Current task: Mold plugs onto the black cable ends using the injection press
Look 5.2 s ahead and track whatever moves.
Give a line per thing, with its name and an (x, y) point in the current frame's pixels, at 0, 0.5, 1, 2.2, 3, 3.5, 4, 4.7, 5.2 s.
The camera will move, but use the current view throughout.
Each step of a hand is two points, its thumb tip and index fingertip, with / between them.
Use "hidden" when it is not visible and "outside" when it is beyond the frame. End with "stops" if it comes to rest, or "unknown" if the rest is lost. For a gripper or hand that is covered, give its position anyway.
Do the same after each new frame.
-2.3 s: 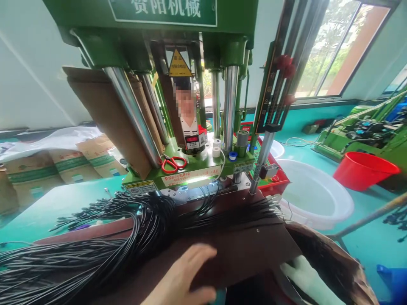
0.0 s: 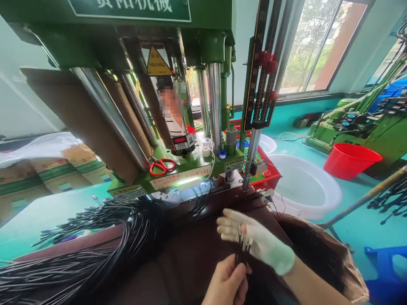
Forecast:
bunch of black cables with metal tips: (243, 249) (245, 268) (229, 237) (237, 233) (225, 224) (229, 229) (227, 225) (229, 232) (230, 231)
slotted metal jig bar: hidden hidden hidden (237, 208) (241, 208) (236, 213) (236, 212) (236, 216) (236, 217)
left hand: (245, 261)/(249, 273) (248, 245)/(253, 257) (235, 233)/(235, 242) (247, 230)/(244, 235) (234, 220)/(233, 227) (243, 228)/(237, 236) (232, 220)/(229, 228) (222, 217)/(225, 226) (229, 219)/(229, 232)
right hand: (242, 228)/(225, 212) (232, 237)/(218, 227) (220, 215)/(210, 212) (250, 218)/(241, 221) (253, 222)/(246, 211) (249, 224)/(242, 214) (249, 224)/(243, 214) (248, 225)/(243, 216) (249, 228)/(243, 219)

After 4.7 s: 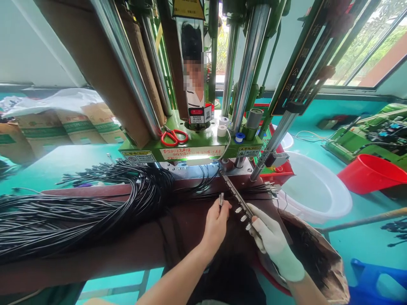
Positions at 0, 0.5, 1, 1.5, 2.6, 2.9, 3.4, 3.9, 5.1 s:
bunch of black cables with metal tips: (231, 216) (233, 216) (233, 218) (231, 219) (232, 223) (230, 225) (237, 218) (225, 199) (227, 199)
slotted metal jig bar: (241, 203) (241, 204) (238, 206) (238, 206) (236, 207) (233, 209) (241, 204) (223, 188) (221, 187)
left hand: (228, 201)/(229, 209) (235, 204)/(231, 216) (233, 205)/(229, 217) (226, 199)/(222, 209) (222, 197)/(216, 215) (221, 198)/(213, 214) (214, 208)/(212, 211) (195, 218)/(193, 224) (193, 184)/(194, 186)
right hand: (253, 215)/(247, 205) (254, 218)/(247, 207) (251, 221)/(244, 208) (252, 219)/(245, 208) (253, 219)/(245, 209) (252, 225)/(242, 211) (258, 215)/(251, 208) (243, 187)/(234, 188) (246, 175)/(240, 172)

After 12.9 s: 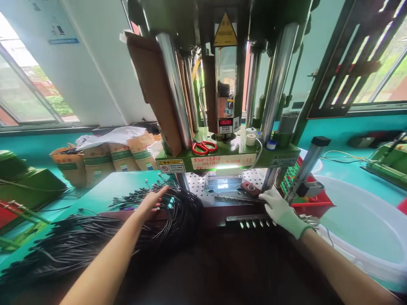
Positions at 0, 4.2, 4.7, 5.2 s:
bunch of black cables with metal tips: (256, 232) (236, 204) (234, 204) (234, 198)
right hand: (268, 204)/(259, 200) (227, 178)/(228, 176) (223, 180)/(224, 176) (231, 180)/(233, 183)

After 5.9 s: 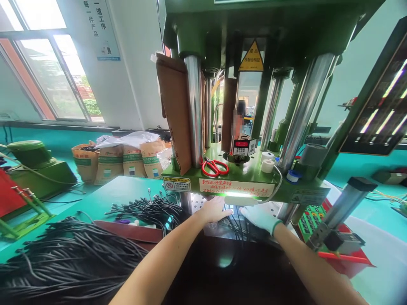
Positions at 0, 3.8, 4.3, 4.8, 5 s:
bunch of black cables with metal tips: (239, 227) (241, 252) stops
bunch of black cables with metal tips: hidden (322, 289) (322, 289) (329, 277) (350, 301)
right hand: (242, 206)/(241, 208) outside unknown

